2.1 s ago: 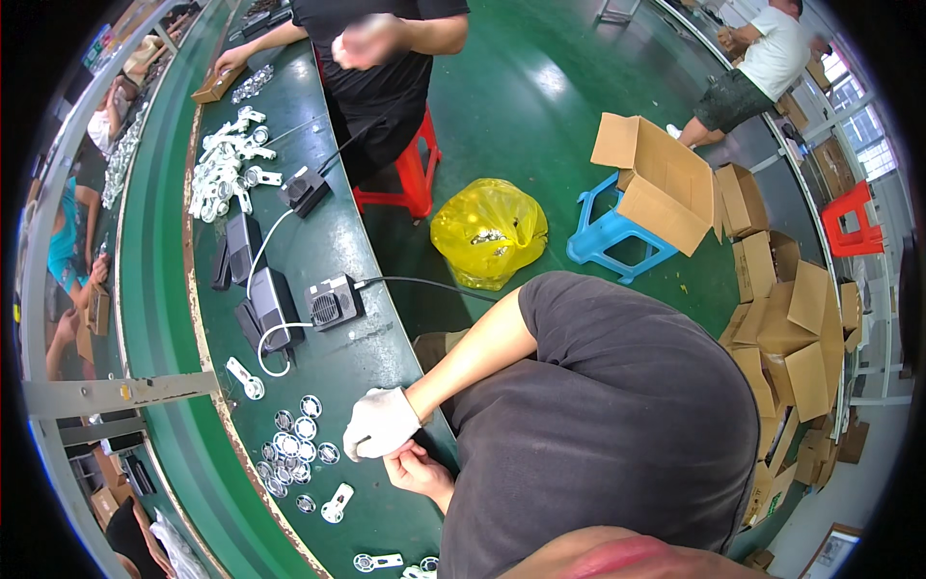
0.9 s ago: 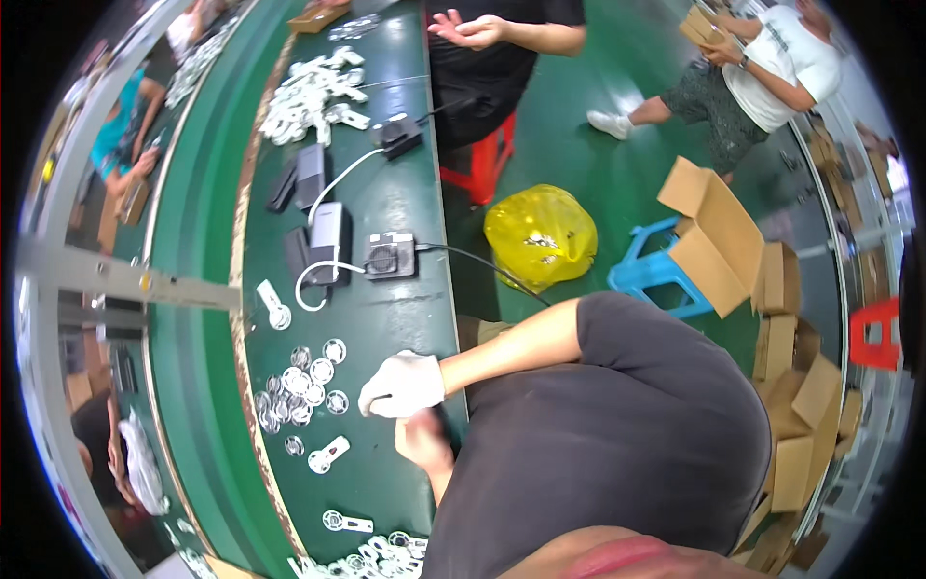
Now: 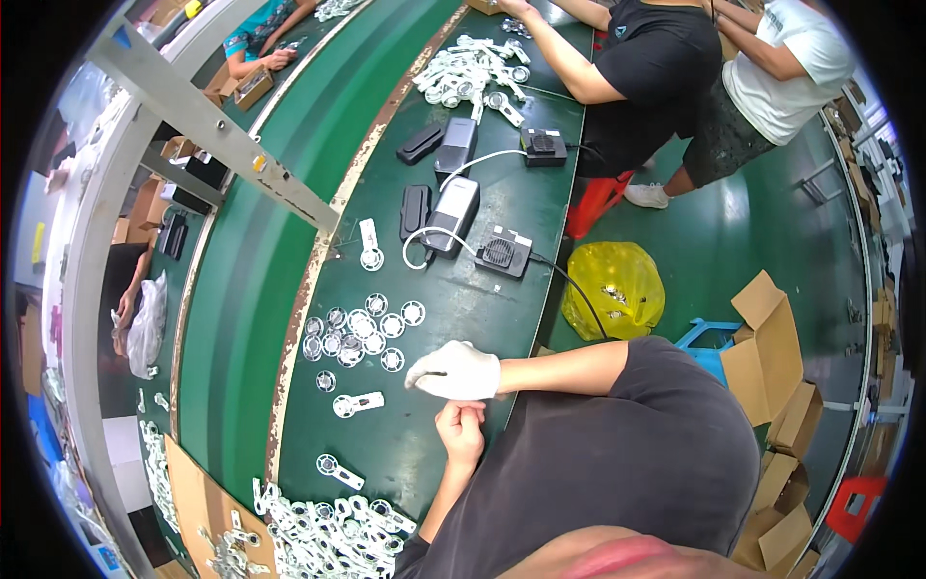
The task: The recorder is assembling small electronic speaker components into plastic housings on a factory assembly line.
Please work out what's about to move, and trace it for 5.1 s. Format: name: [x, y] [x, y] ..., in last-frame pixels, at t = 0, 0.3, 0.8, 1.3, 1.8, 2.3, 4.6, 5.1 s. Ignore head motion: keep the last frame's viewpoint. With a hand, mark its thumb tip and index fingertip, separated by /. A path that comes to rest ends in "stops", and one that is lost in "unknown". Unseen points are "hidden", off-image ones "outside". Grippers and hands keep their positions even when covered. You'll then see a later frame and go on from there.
left hand: [468, 405]/[480, 408] [504, 422]/[512, 424] [506, 418]/[514, 419] [505, 416]/[514, 415] [512, 409]/[514, 420] stops
right hand: [418, 382]/[407, 384] [367, 450]/[364, 458] [402, 494]/[405, 502] [388, 489]/[402, 500] [383, 494]/[400, 505] [387, 499]/[397, 515] [391, 504]/[409, 503] [388, 503]/[404, 511]

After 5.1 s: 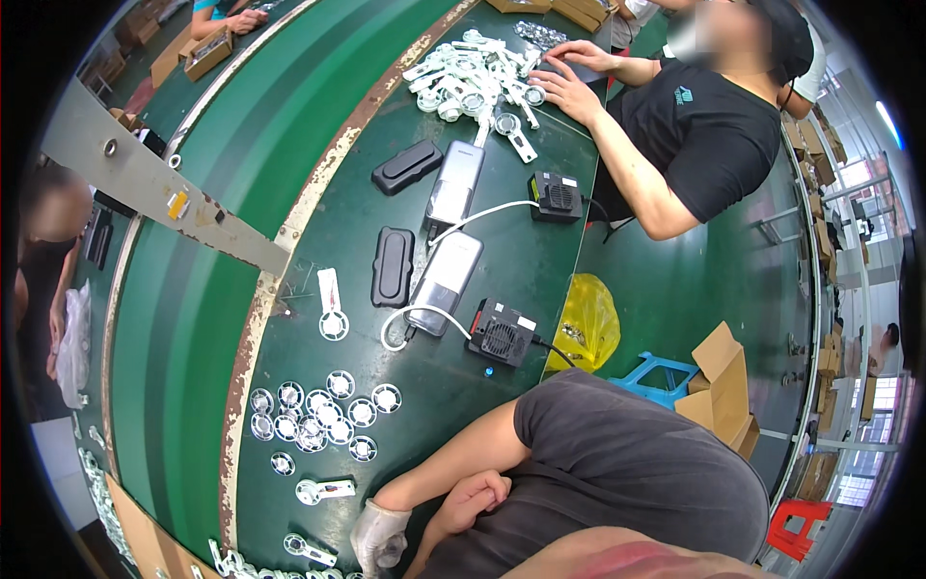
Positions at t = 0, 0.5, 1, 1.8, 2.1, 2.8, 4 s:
white plastic housing with handle: [324, 491] [324, 491] [324, 491] [324, 491] [324, 491] [324, 491] [241, 407]
right hand: [364, 573]/[381, 578] [363, 574]/[382, 577] [366, 573]/[384, 575] [361, 569]/outside outside [383, 556]/[392, 549] [246, 401]/[241, 368]

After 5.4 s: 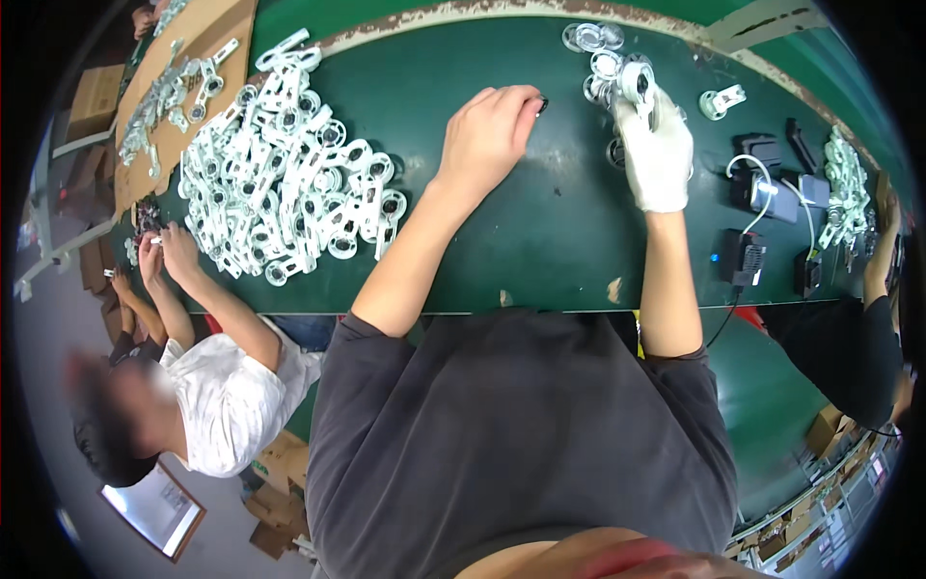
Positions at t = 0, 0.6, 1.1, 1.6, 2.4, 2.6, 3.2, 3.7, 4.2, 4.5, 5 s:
white plastic housing with handle: [639, 90] [574, 127] [574, 134] [562, 149] [556, 168] [541, 157] [531, 171] [530, 166] [541, 166] [535, 137] [528, 148]
round chrome grille cover: [540, 106] [508, 145] [508, 147] [522, 147] [541, 174] [539, 173] [524, 183] [522, 176] [526, 157] [515, 134] [491, 145]
left hand: [538, 105]/[534, 101] [498, 124]/[493, 118] [513, 169]/[501, 131] [533, 171]/[520, 114] [537, 183]/[548, 145] [534, 192]/[545, 123] [547, 185]/[553, 157] [539, 177]/[552, 150] [517, 139]/[545, 132] [530, 157]/[527, 119] [490, 153]/[509, 132]
right hand: [618, 101]/[625, 96] [573, 141]/[578, 123] [578, 145]/[582, 125] [572, 163]/[572, 137] [540, 185]/[550, 186] [522, 183]/[519, 176] [519, 195]/[530, 170] [521, 188]/[534, 171] [528, 196]/[526, 202] [530, 165]/[540, 139] [515, 172]/[520, 169]

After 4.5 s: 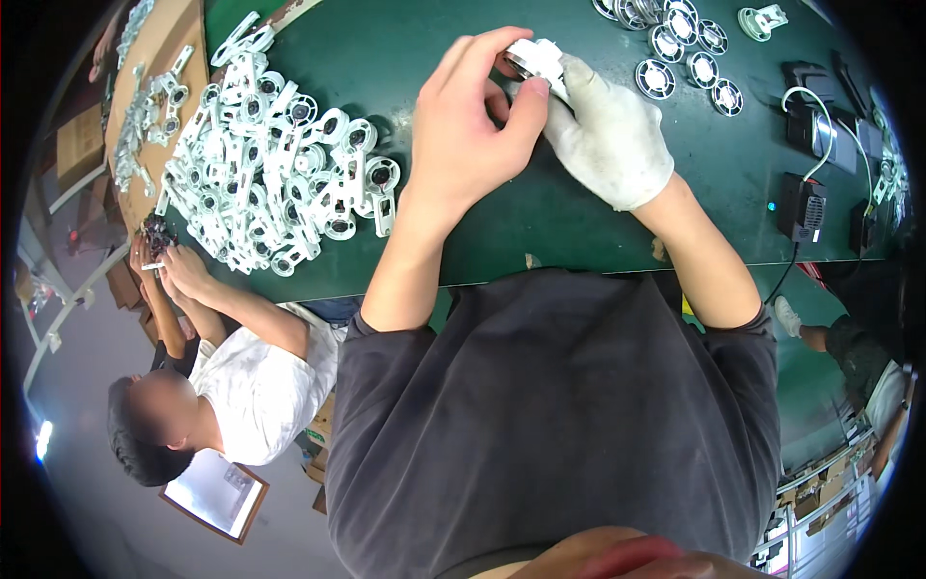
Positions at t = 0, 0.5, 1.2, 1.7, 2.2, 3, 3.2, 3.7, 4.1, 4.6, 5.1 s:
white plastic housing with handle: [541, 64] [537, 78] [551, 85] [553, 81] [620, 33] [601, 48] [592, 64] [578, 112] [570, 112] [545, 105] [472, 81]
round chrome grille cover: [517, 64] [489, 80] [497, 90] [506, 89] [494, 85] [504, 96] [511, 81] [542, 103] [547, 107] [532, 116] hidden
left hand: [538, 89]/[527, 43] [490, 91]/[509, 62] [548, 95]/[529, 57] [545, 83]/[522, 53] [512, 106]/[503, 43] [523, 106]/[508, 56] [523, 111]/[508, 57] [561, 133]/[543, 73] [548, 120]/[544, 75] [577, 127]/[566, 77] [472, 63]/[462, 52]
right hand: [542, 99]/[550, 66] [524, 110]/[531, 105] [543, 128]/[542, 121] [560, 104]/[564, 67] [595, 58]/[604, 47] [587, 76]/[597, 60] [587, 96]/[587, 80] [577, 144]/[559, 107] [558, 141]/[566, 140] [534, 136]/[535, 106] [529, 94]/[546, 43]

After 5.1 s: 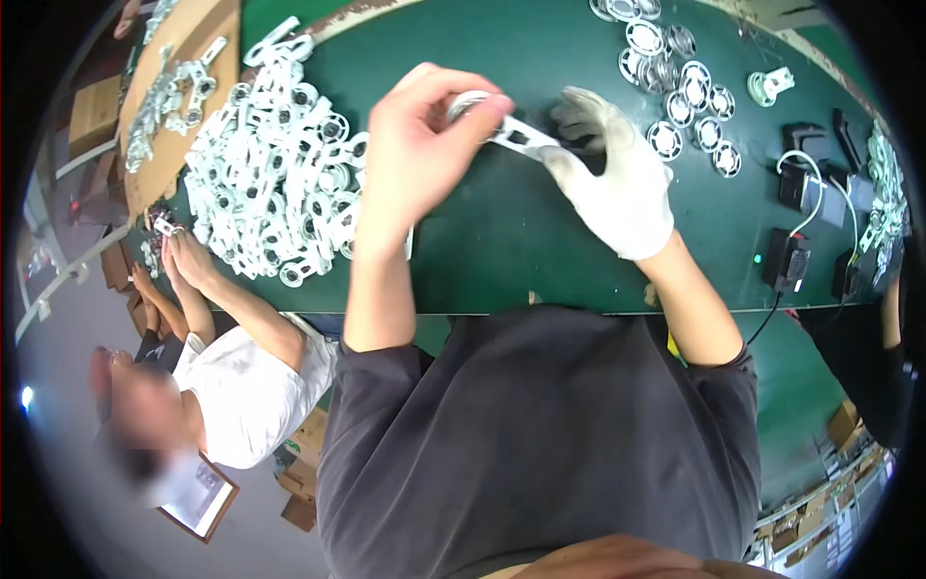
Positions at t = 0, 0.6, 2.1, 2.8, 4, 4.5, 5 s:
white plastic housing with handle: [499, 126] [386, 153] hidden hidden hidden hidden hidden
round chrome grille cover: hidden hidden [588, 62] [549, 114] [560, 132] [549, 133] [568, 148]
white plastic housing with handle: hidden hidden [681, 50] [613, 96] [592, 142] [587, 143] [571, 131]
left hand: [502, 109]/[493, 96] [404, 155]/[366, 140] [566, 70]/[601, 33] [551, 132]/[542, 100] [563, 149]/[559, 92] [561, 160]/[555, 106] [565, 187]/[569, 107]
right hand: [550, 144]/[570, 96] [562, 140]/[557, 118] [669, 75]/[672, 59] [608, 119]/[626, 82] [586, 157]/[594, 124] [578, 160]/[585, 120] [552, 171]/[548, 149]

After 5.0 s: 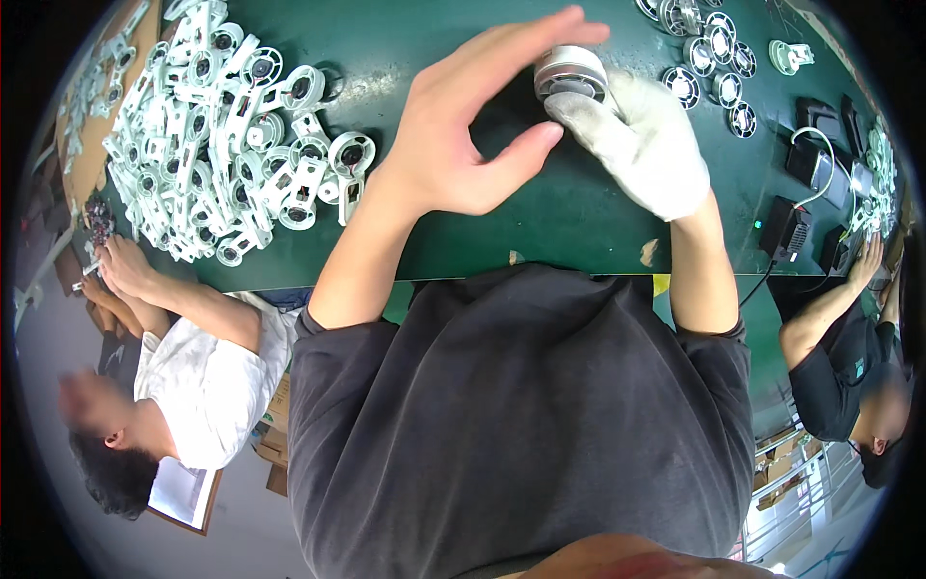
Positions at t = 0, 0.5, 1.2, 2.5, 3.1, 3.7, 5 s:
round chrome grille cover: [570, 85] [543, 114] [523, 124] [558, 95] [530, 86] [550, 92] [556, 111]
white plastic housing with handle: [574, 65] [558, 102] [550, 111] [586, 119] [561, 116] [585, 113] [559, 90]
left hand: [566, 133]/[591, 35] [583, 132]/[596, 86] [580, 135]/[591, 97] [565, 126]/[601, 86] [563, 116]/[566, 61] [585, 154]/[579, 65] [565, 127]/[606, 61]
right hand: [550, 111]/[541, 84] [532, 133]/[547, 88] [526, 130]/[544, 99] [586, 142]/[590, 171] [572, 151]/[589, 177] [593, 140]/[600, 168] [537, 133]/[524, 108]

